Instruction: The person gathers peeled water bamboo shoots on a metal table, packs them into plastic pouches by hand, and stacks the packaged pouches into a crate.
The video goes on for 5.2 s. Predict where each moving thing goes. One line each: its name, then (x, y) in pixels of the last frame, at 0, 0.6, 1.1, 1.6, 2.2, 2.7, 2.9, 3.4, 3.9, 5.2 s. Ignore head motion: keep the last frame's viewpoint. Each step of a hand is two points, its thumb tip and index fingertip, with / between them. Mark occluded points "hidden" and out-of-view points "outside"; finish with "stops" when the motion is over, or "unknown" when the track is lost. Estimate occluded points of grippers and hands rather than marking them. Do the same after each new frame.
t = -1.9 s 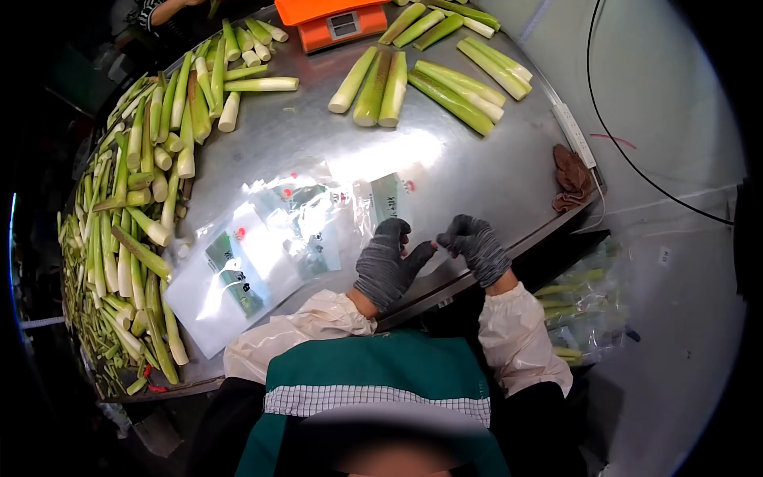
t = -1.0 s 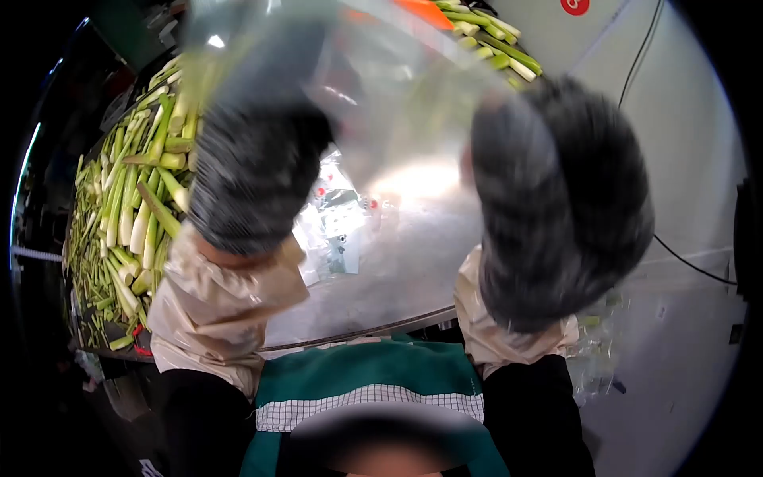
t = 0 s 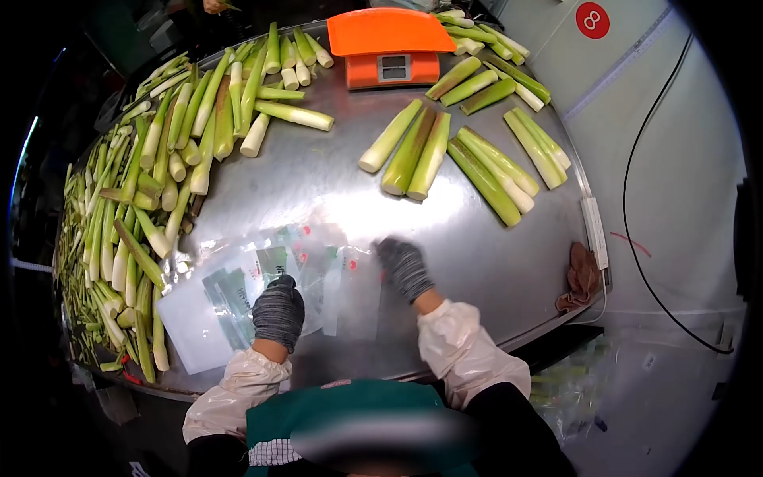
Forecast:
clear plastic pouch with green label: (274, 262) (273, 256) (270, 255) (266, 257) (287, 286) (280, 276) (278, 274) (280, 284) (281, 289) (476, 293)
pair of water bamboo shoots: (418, 153) (409, 159) (397, 175) (346, 255) (325, 269) (332, 256) (332, 256) (332, 256) (320, 262) (510, 256)
single pale water bamboo shoot: (390, 136) (390, 136) (390, 136) (390, 136) (390, 136) (387, 138) (376, 156) (350, 289) (336, 287) (482, 255)
left hand: (292, 293)/(290, 286) (289, 281)/(287, 279) (304, 262)/(302, 261) (285, 263)/(285, 262) (345, 296)/(346, 280) (337, 286)/(321, 280) (331, 296)/(321, 294) (342, 309)/(335, 305) (354, 313)/(341, 313) (378, 192)/(387, 232)
right hand: (377, 244)/(379, 248) (423, 143)/(397, 133) (429, 173)/(404, 150) (381, 271)/(358, 230) (358, 290)/(345, 258) (397, 129)/(381, 114) (397, 156)/(384, 140) (356, 289)/(345, 276) (341, 245)/(329, 232) (651, 236)/(645, 263)

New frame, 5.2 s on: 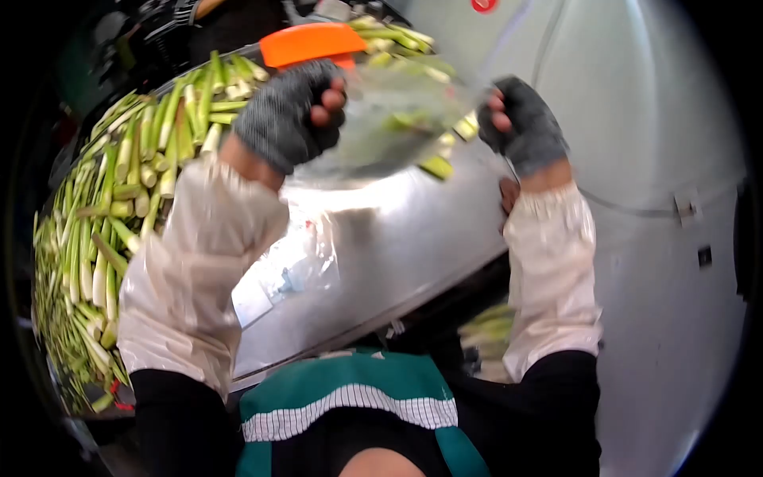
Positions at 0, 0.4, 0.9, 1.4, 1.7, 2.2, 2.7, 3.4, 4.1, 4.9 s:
clear plastic pouch with green label: (387, 125) (449, 160) (515, 264) (596, 333) (543, 393) (511, 386) (508, 382) hidden hidden hidden
pair of water bamboo shoots: (411, 125) (473, 160) (536, 266) (600, 361) (546, 396) (504, 389) (500, 389) hidden hidden hidden
single pale water bamboo shoot: (391, 123) (445, 149) (509, 270) (581, 339) (546, 384) (499, 377) (491, 380) hidden hidden hidden
clear plastic pouch with green label: hidden hidden (434, 227) (422, 253) (381, 224) (373, 216) (374, 231) (283, 246) (275, 240) (282, 224)
bunch of three long water bamboo shoots: (439, 157) (439, 157) (439, 157) (439, 157) (439, 157) (439, 157) (439, 157) (439, 157) (439, 157) (420, 144)
left hand: (326, 70)/(331, 79) (372, 71)/(375, 88) (430, 277)/(426, 247) (373, 233)/(374, 241) (332, 215)/(334, 211) (328, 215)/(331, 209) (326, 224)/(329, 219) (214, 249)/(219, 236) (306, 276)/(274, 260) (294, 249)/(289, 246)
right hand: (497, 82)/(500, 95) (571, 133)/(566, 143) (622, 252)/(614, 253) (669, 387)/(661, 393) (602, 403)/(595, 406) (546, 414)/(542, 416) (551, 400)/(548, 400) (386, 175)/(339, 220) (290, 257)/(301, 260) (391, 144)/(383, 106)

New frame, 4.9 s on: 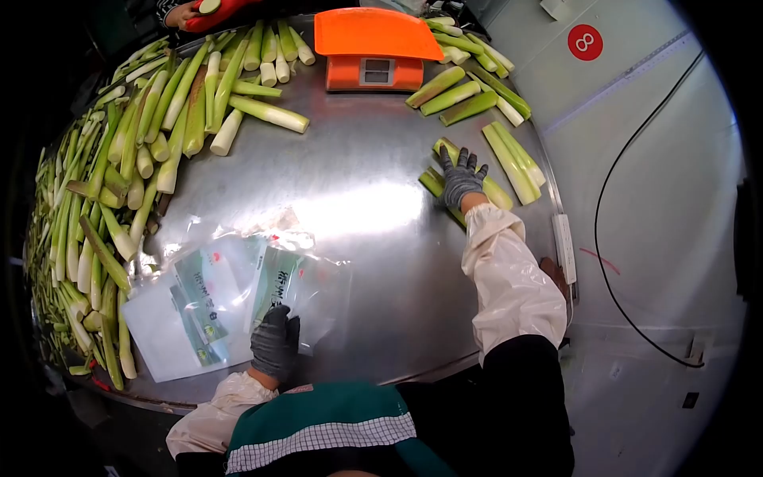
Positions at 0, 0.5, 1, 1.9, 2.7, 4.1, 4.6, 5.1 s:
clear plastic pouch with green label: (284, 284) (279, 272) (276, 280) (262, 284) (276, 305) (281, 312) (279, 314) (273, 338)
bunch of three long water bamboo shoots: (467, 182) (462, 179) (424, 269) (387, 270) (372, 280) (320, 289) (313, 270) (306, 268)
left hand: (294, 318)/(288, 314) (296, 307)/(293, 304) (305, 303)/(303, 299) (296, 308)/(295, 306) (295, 305)/(271, 265) (293, 262)/(294, 259) (259, 277)/(262, 273) (202, 293)/(211, 287)
right hand: (441, 199)/(445, 146) (447, 164)/(457, 141) (476, 252)/(478, 221) (433, 264)/(440, 245) (424, 281)/(429, 253) (347, 268)/(342, 258) (319, 312)/(318, 298) (343, 324)/(341, 315)

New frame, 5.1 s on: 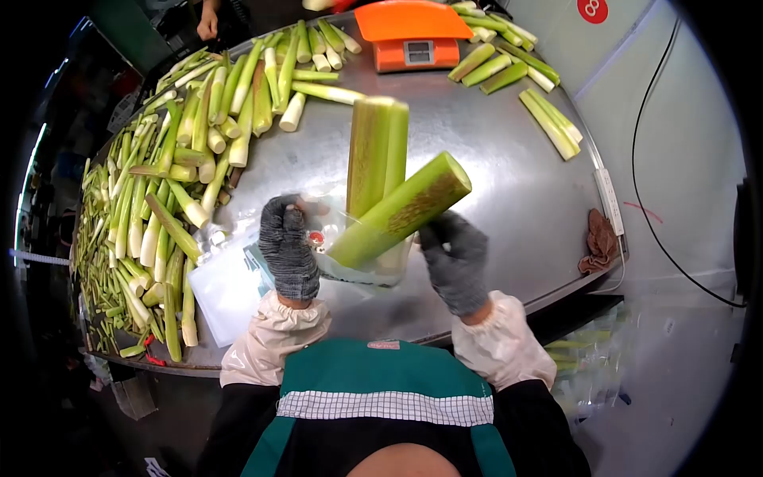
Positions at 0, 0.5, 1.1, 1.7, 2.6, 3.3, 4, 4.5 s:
clear plastic pouch with green label: hidden hidden (533, 413) (533, 413) (533, 413) (531, 420) (534, 424) (545, 425)
pair of water bamboo shoots: hidden hidden (529, 419) (529, 419) (529, 419) (532, 427) (539, 427) (545, 423)
single pale water bamboo shoot: hidden hidden (525, 407) (525, 407) (525, 407) (530, 418) (538, 417) hidden
clear plastic pouch with green label: (361, 244) (360, 270) (474, 261) (588, 462) (538, 374) (550, 366) stops
bunch of three long water bamboo shoots: (387, 191) (361, 231) (480, 265) (585, 460) (543, 368) (551, 365) stops
left hand: (296, 207)/(304, 203) (272, 188)/(270, 172) (374, 154)/(375, 104) (606, 426)/(627, 414) (512, 374)/(509, 375) (535, 369)/(536, 361) (534, 376)/(538, 366) (530, 386)/(537, 375)
right hand: (425, 229)/(422, 221) (509, 195)/(508, 189) (573, 387)/(596, 365) (551, 446)/(558, 434) (514, 428)/(508, 423) (530, 418)/(531, 402) (539, 422)/(543, 409) (550, 420)/(553, 408)

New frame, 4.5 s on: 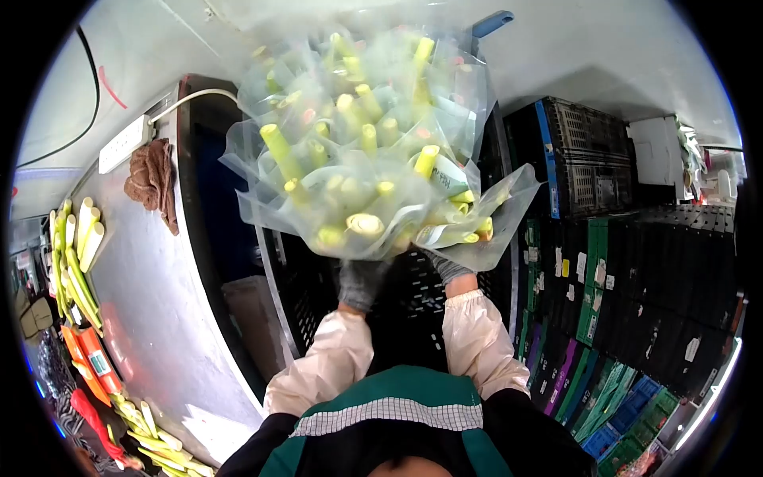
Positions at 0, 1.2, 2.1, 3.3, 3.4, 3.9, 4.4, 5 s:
clear plastic pouch with green label: (479, 227) (472, 215) (490, 209) (480, 225) (480, 225) (480, 225) hidden hidden
pair of water bamboo shoots: (475, 227) (478, 209) hidden hidden hidden hidden hidden hidden
clear plastic pouch with green label: (355, 221) (379, 244) (379, 244) (379, 244) (379, 244) (379, 244) hidden hidden
bunch of three long water bamboo shoots: (354, 221) (381, 233) (381, 233) (381, 233) (381, 233) (381, 233) hidden hidden
pile of filled plastic pouches: (361, 125) (367, 122) (379, 125) (354, 155) stops
left hand: (391, 251)/(379, 229) (319, 247)/(318, 236) (334, 172)/(329, 161) (326, 250)/(312, 240) (333, 244)/(320, 230) (376, 253)/(371, 239) (243, 450)/(233, 451) (270, 468)/(262, 469)
right hand: (472, 218)/(452, 200) (470, 259)/(452, 258) (439, 214)/(409, 210) (540, 264)/(551, 245) (536, 253)/(536, 236) (493, 255)/(493, 232) (266, 417)/(258, 385) outside/(241, 474)

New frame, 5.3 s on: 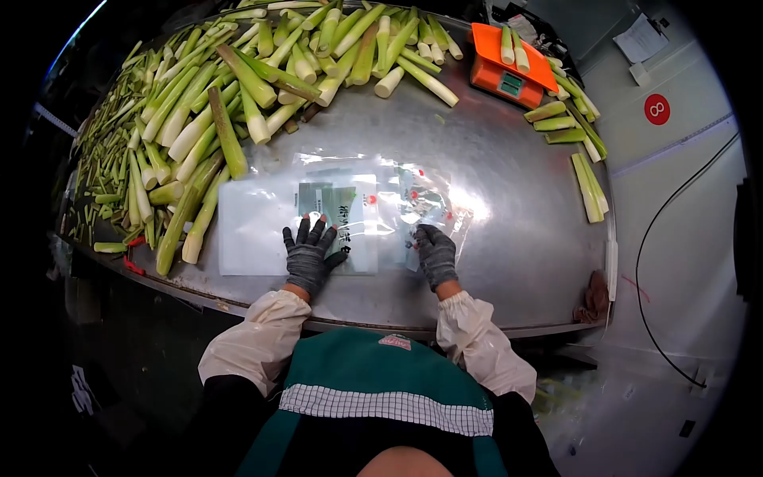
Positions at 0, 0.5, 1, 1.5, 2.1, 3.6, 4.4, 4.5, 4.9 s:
clear plastic pouch with green label: (340, 221) (358, 228) (453, 203) (505, 199) (509, 168) (525, 180) (518, 183) (517, 180) (517, 176)
bunch of three pale water bamboo shoots: (589, 187) (589, 187) (589, 187) (589, 187) (589, 187) (551, 232) (527, 232) stops
left hand: (342, 254)/(334, 228) (337, 253)/(338, 239) (461, 267)/(439, 223) (438, 197)/(435, 198) (479, 211)/(473, 204) (509, 203)/(505, 199) (500, 201)/(498, 197) (496, 200)/(496, 196) (501, 197)/(496, 192)
right hand: (419, 232)/(419, 230) (399, 243)/(399, 247) (446, 226)/(453, 236) (483, 225)/(490, 235) (541, 194)/(544, 192) (581, 224)/(579, 212) (554, 240)/(556, 237) (552, 240)/(552, 234) (550, 248)/(545, 236)

